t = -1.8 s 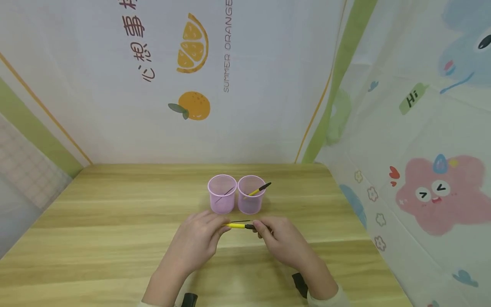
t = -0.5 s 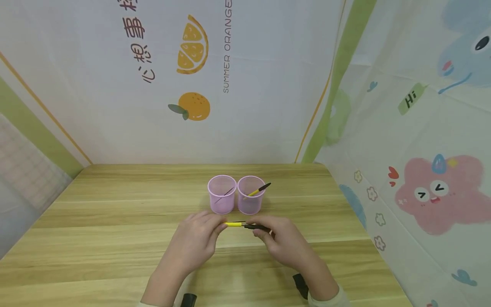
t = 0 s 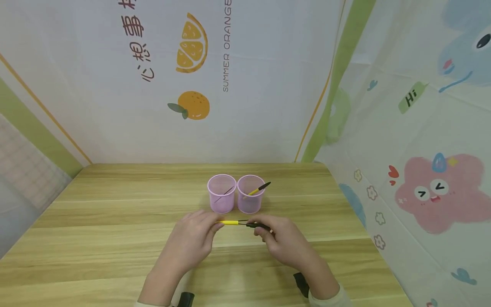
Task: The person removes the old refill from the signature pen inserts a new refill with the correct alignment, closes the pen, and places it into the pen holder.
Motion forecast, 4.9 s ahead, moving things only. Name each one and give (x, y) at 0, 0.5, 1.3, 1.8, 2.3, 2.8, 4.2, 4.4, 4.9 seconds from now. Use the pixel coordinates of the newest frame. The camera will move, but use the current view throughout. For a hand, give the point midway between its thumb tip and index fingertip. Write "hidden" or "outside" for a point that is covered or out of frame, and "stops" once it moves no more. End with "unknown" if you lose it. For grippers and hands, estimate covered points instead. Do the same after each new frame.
yellow pen barrel: (228, 223) (224, 221) (217, 221) (208, 220) (202, 232) (200, 240) (204, 242) (207, 243) hidden
left hand: (219, 223) (216, 222) (212, 221) (202, 224) (195, 237) (191, 245) (195, 243) (201, 240) (222, 233)

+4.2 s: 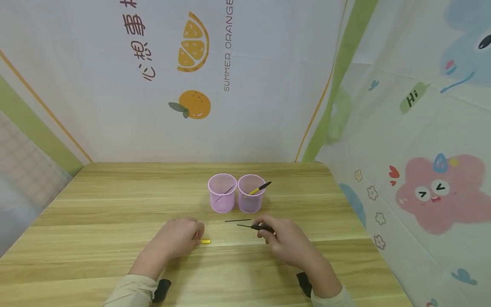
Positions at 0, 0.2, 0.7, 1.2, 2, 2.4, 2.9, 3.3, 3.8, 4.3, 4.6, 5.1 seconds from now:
yellow pen barrel: (205, 241) (180, 241) stops
left hand: (195, 243) (201, 239) (222, 233) (229, 234) (230, 234) (228, 233) (225, 233) (222, 231) (221, 232) (222, 230) (219, 229) (216, 227)

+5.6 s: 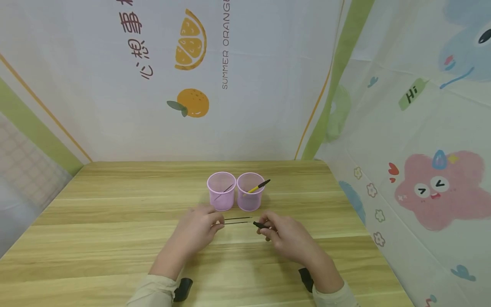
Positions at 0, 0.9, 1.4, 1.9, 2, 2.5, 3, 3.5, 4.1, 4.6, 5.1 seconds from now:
left hand: (219, 226) (225, 227) (224, 227) (224, 227) (224, 227) (226, 223) (227, 220) (220, 195) (220, 186) (224, 188) (224, 187)

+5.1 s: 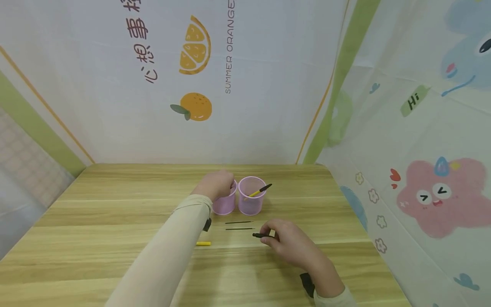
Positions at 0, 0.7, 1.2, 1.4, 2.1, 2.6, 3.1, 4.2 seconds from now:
black pen grip section: (262, 235) (261, 233) (261, 230) (260, 228) (257, 219) (256, 222) stops
thin black pen refill: hidden (221, 178) (229, 182) (233, 190) (240, 214) (240, 221) (240, 223) (244, 224)
left hand: (225, 190) (218, 175) (226, 187) (229, 194) (230, 218) (232, 222) (236, 225) (240, 225)
right hand: (257, 240) (255, 238) (255, 236) (255, 233) (251, 224) (251, 227) stops

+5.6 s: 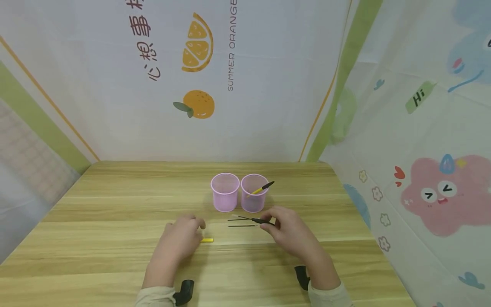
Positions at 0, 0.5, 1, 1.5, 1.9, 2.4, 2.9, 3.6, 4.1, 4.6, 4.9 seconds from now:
yellow pen barrel: (206, 240) (203, 239) (205, 235) (207, 221) (215, 211) (225, 196) (224, 200) (229, 217) (227, 221) (224, 220) (221, 216)
black pen grip section: (262, 221) (262, 221) (263, 221) (263, 220) (262, 211) (264, 204) (258, 205) (253, 206) stops
thin black pen refill: (245, 217) (246, 217) (247, 217) (246, 217) (245, 210) (247, 203) (243, 204) hidden hidden hidden hidden
left hand: (198, 233) (198, 242) (197, 239) (203, 226) (213, 212) (217, 204) (221, 206) (226, 210) stops
right hand: (257, 226) (257, 226) (258, 226) (257, 224) (257, 217) (257, 209) (253, 208) (250, 210) (249, 210) (249, 210) (249, 206)

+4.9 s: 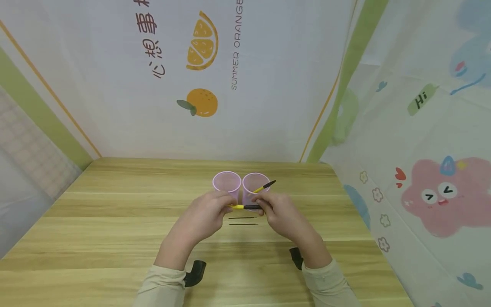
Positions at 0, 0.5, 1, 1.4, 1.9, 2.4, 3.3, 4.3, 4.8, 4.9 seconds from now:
right hand: (251, 204) (249, 205) (253, 203) (255, 207) (254, 208) (255, 209) (253, 211) (255, 211) stops

